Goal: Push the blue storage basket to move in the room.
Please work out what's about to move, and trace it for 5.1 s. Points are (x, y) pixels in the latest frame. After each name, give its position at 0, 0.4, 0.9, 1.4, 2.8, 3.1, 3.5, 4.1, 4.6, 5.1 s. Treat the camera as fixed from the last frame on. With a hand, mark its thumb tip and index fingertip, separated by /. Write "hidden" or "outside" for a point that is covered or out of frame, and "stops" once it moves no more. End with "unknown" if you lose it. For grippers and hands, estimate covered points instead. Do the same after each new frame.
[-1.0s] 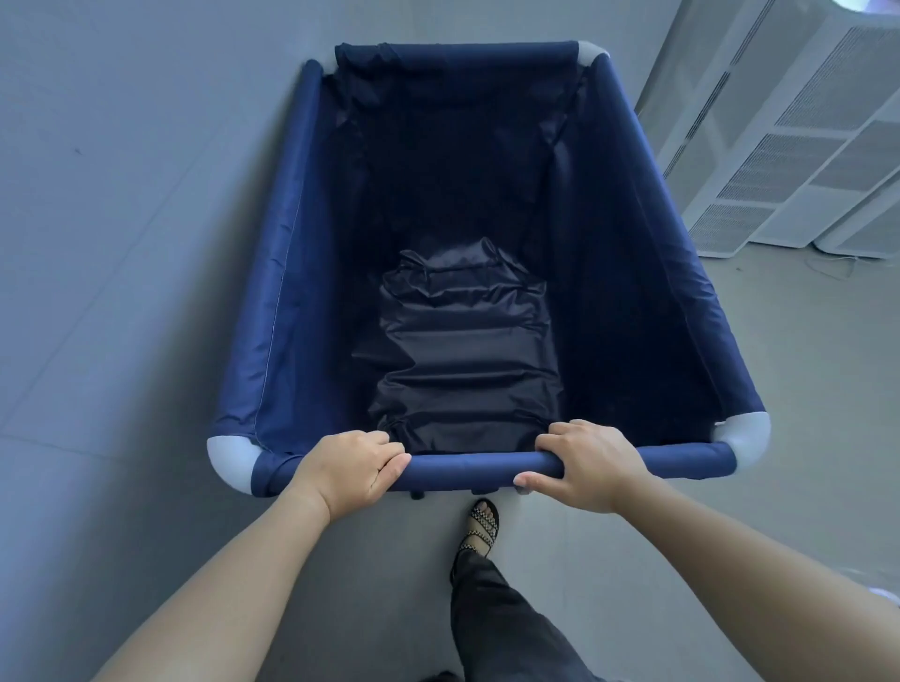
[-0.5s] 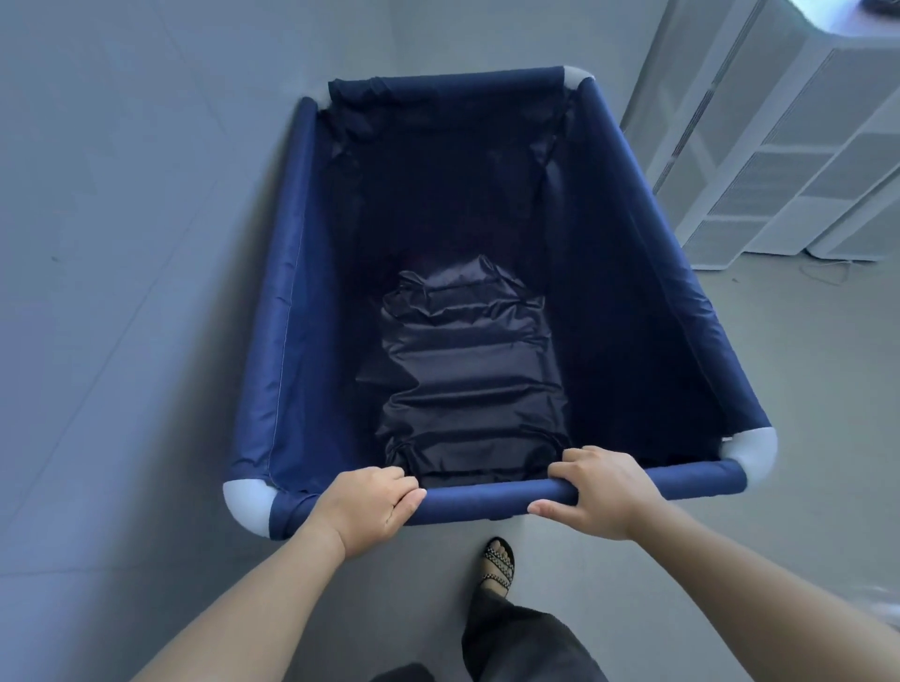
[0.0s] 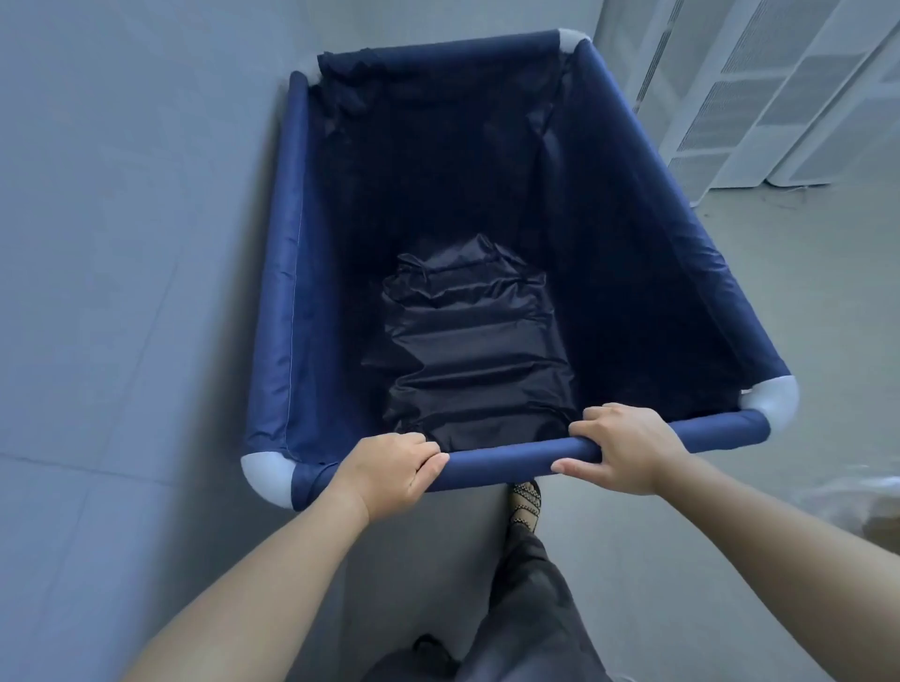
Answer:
blue fabric storage basket: (475, 264) (446, 288) (441, 191) (438, 109) (453, 81) (453, 83) (445, 81) (426, 79) stops
left hand: (439, 452)/(420, 472) (375, 487)/(362, 495) (384, 349)/(371, 369) (374, 256)/(371, 239) (377, 211)/(379, 200) (384, 219)/(383, 202) (385, 201)/(388, 209) (379, 199)/(371, 222) (374, 198)/(355, 214) (378, 206)/(360, 213)
right hand: (558, 464)/(585, 452) (497, 510)/(536, 498) (485, 367)/(518, 368) (462, 252)/(482, 249) (484, 210)/(487, 201) (484, 214)/(487, 204) (486, 197)/(487, 214) (490, 200)/(496, 223) (478, 190)/(496, 216) (479, 194)/(502, 225)

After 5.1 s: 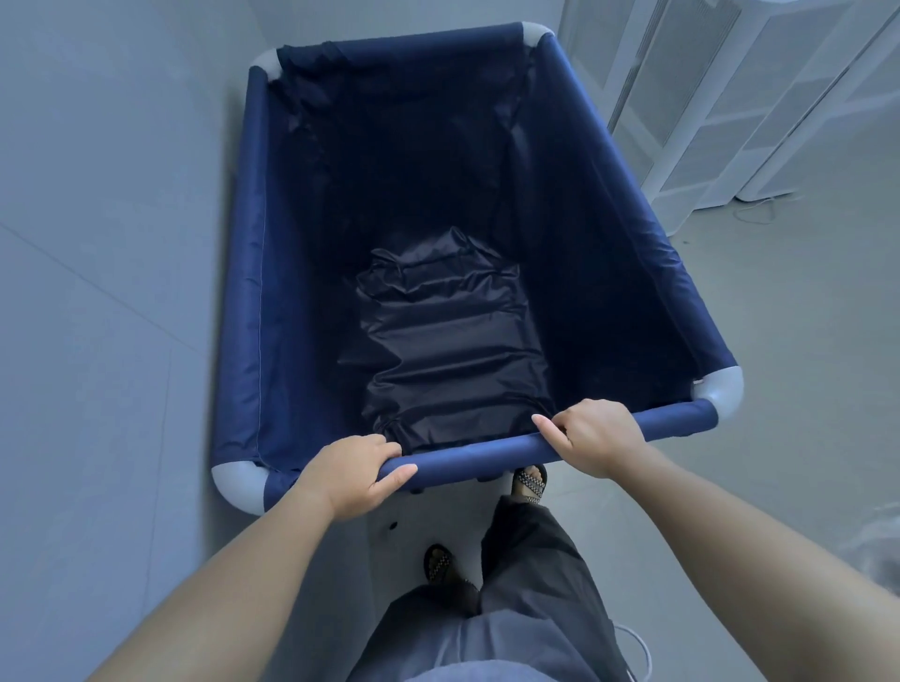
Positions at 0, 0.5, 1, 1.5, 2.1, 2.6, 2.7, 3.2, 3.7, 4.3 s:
blue fabric storage basket: (439, 256) (434, 257) (434, 254) (441, 247) (465, 250) (466, 250) (466, 250) (466, 243) (463, 234) (458, 228)
left hand: (407, 462)/(384, 477) (409, 468)/(387, 477) (410, 468)/(388, 472) (415, 457)/(396, 455) (475, 433)/(454, 438) (474, 434)/(449, 442) (471, 432)/(445, 441) (466, 422)/(441, 430) (466, 412)/(439, 422) (465, 406)/(442, 418)
right hand: (538, 414)/(570, 442) (539, 414)/(570, 444) (540, 414)/(570, 445) (539, 406)/(568, 434) (569, 410)/(589, 423) (562, 414)/(583, 429) (560, 412)/(581, 427) (556, 402)/(576, 417) (552, 393)/(571, 410) (554, 381)/(576, 401)

